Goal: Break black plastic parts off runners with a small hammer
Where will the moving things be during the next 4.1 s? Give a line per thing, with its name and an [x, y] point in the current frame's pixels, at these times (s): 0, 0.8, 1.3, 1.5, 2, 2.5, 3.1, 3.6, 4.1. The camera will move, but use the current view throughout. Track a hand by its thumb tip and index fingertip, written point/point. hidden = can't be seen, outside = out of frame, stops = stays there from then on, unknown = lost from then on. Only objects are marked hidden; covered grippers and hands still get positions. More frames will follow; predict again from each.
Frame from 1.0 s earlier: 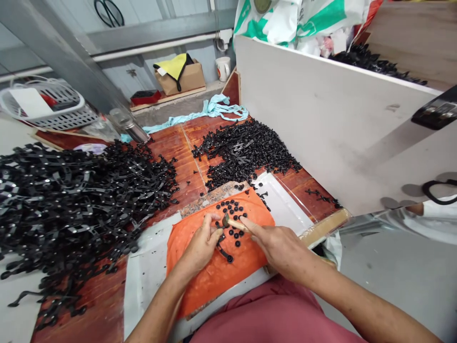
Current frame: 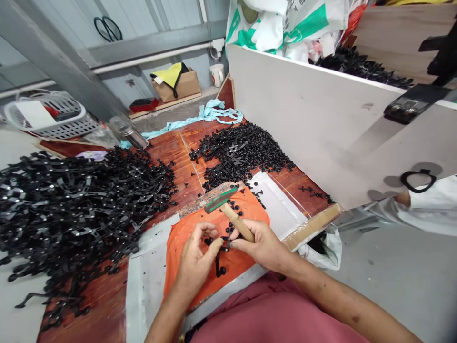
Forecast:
small wooden-handled hammer: [239, 224] [267, 231] [265, 234] [265, 234] [258, 230] [258, 231] [254, 230] [247, 232] [245, 235]
black plastic branched runner: [218, 250] [213, 250] [219, 240] [219, 239] stops
left hand: [218, 238]/[213, 230] [217, 232]/[214, 233] [225, 227]/[219, 225] stops
right hand: [230, 243]/[233, 243] [262, 241]/[256, 232] [260, 246]/[255, 238] [259, 247]/[254, 239] [263, 238]/[252, 230] [262, 239]/[251, 230] [261, 239]/[250, 225] [261, 244]/[246, 224] [259, 246]/[244, 228]

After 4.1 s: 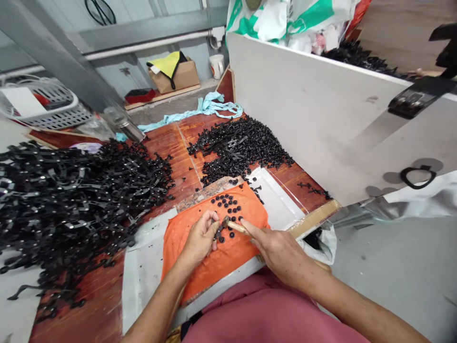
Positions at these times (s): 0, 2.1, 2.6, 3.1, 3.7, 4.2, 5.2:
small wooden-handled hammer: [243, 229] hidden hidden [268, 213] [269, 213] [270, 214] [271, 217]
black plastic branched runner: hidden hidden hidden hidden [194, 177] [199, 180] [203, 160]
left hand: [222, 219]/[217, 222] [209, 160]/[206, 154] [210, 161]/[217, 160] [217, 160]/[215, 159] [184, 166]/[189, 169] [193, 175]/[197, 178] [204, 165]/[209, 166]

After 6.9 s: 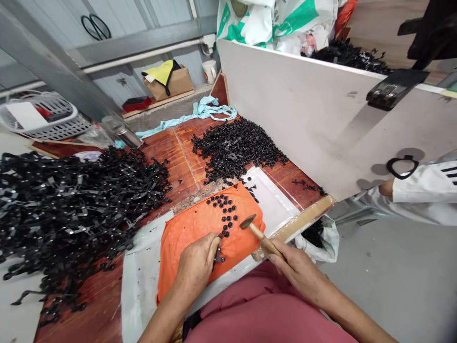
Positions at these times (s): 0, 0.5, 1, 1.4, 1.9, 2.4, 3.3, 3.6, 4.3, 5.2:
small wooden-handled hammer: [266, 242] [265, 244] [264, 242] [263, 238] [253, 236] [257, 227] [258, 231] [242, 231] [244, 230] [240, 232]
black plastic branched runner: [218, 251] [220, 250] [221, 249] [221, 249] [221, 248] [211, 236] [219, 231] stops
left hand: [217, 239]/[218, 252] [217, 240]/[217, 251] [219, 241]/[218, 250] [219, 239]/[216, 249] [219, 238]/[217, 247] [209, 233]/[212, 221] [221, 225]/[220, 225] stops
right hand: [271, 254]/[262, 252] [270, 254]/[257, 234] [269, 253]/[256, 232] [273, 251]/[259, 228] [266, 253]/[249, 230] [267, 241]/[256, 218] [270, 245]/[257, 223] [261, 244]/[246, 224] [261, 245]/[247, 224] [255, 245]/[242, 226]

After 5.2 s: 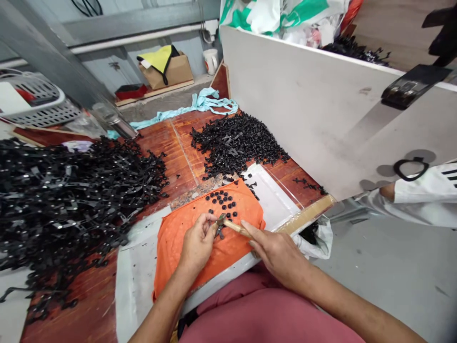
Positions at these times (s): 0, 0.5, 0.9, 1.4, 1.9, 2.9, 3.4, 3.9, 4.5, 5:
small wooden-handled hammer: [240, 230] [238, 219] [240, 218] [266, 216] [264, 216] [241, 220] [243, 216] [230, 234] [247, 217] [273, 228]
black plastic branched runner: [219, 229] [220, 238] [222, 241] [215, 227] [217, 228] [218, 226] [224, 242] [212, 238] [213, 222] [210, 217]
left hand: [218, 223]/[216, 223] [216, 235]/[214, 235] [219, 232]/[225, 225] [211, 213]/[215, 217] [213, 214]/[214, 215] [213, 213]/[212, 214] [222, 227]/[223, 230] [208, 221]/[207, 216] [218, 231]/[222, 233] [218, 224]/[220, 224]
right hand: [256, 243]/[243, 223] [233, 235]/[232, 236] [235, 236]/[234, 232] [263, 228]/[257, 219] [264, 226]/[256, 222] [257, 233]/[244, 214] [238, 225]/[235, 227] [224, 258]/[229, 247] [242, 232]/[239, 230] [272, 238]/[272, 244]

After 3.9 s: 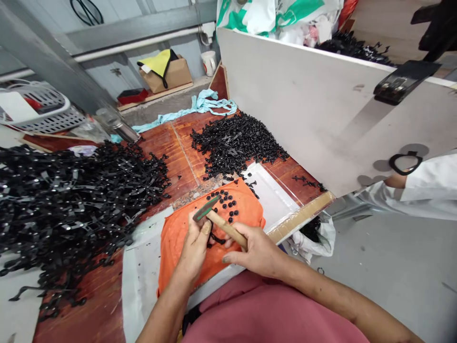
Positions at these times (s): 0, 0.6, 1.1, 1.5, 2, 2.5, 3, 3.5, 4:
small wooden-handled hammer: [231, 232] [247, 216] [273, 226] [262, 222] [247, 226] [255, 222] [250, 225] [269, 206] [270, 207]
black plastic branched runner: [214, 236] [213, 221] [211, 217] [212, 217] [211, 217] [211, 217] [211, 217] hidden hidden
left hand: [209, 220]/[208, 216] [219, 229]/[223, 231] [218, 223]/[221, 224] [220, 224]/[222, 224] [220, 224]/[221, 224] [220, 224]/[222, 224] [220, 226]/[222, 226] [123, 165]/[124, 152] [225, 203]/[228, 198]
right hand: [225, 255]/[230, 245] [242, 230]/[239, 228] [272, 236]/[272, 242] [274, 236]/[261, 217] [268, 238]/[253, 220] [268, 236]/[255, 215] [263, 237]/[250, 217] [276, 217]/[269, 203] [276, 214]/[268, 204]

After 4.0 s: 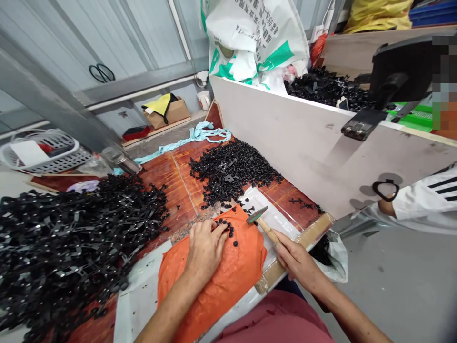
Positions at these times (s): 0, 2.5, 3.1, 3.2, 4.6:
small wooden-handled hammer: [270, 233] [273, 234] [233, 233] [235, 234] [269, 232]
black plastic branched runner: hidden [196, 181] [226, 278] [223, 279] [198, 239]
left hand: [223, 233]/[227, 227] [198, 181]/[195, 181] [231, 284]/[231, 275] [227, 288]/[228, 274] [198, 230]/[198, 240]
right hand: [276, 243]/[268, 230] [272, 244]/[264, 234] [226, 249]/[229, 251] [229, 253]/[231, 256] [264, 240]/[261, 231]

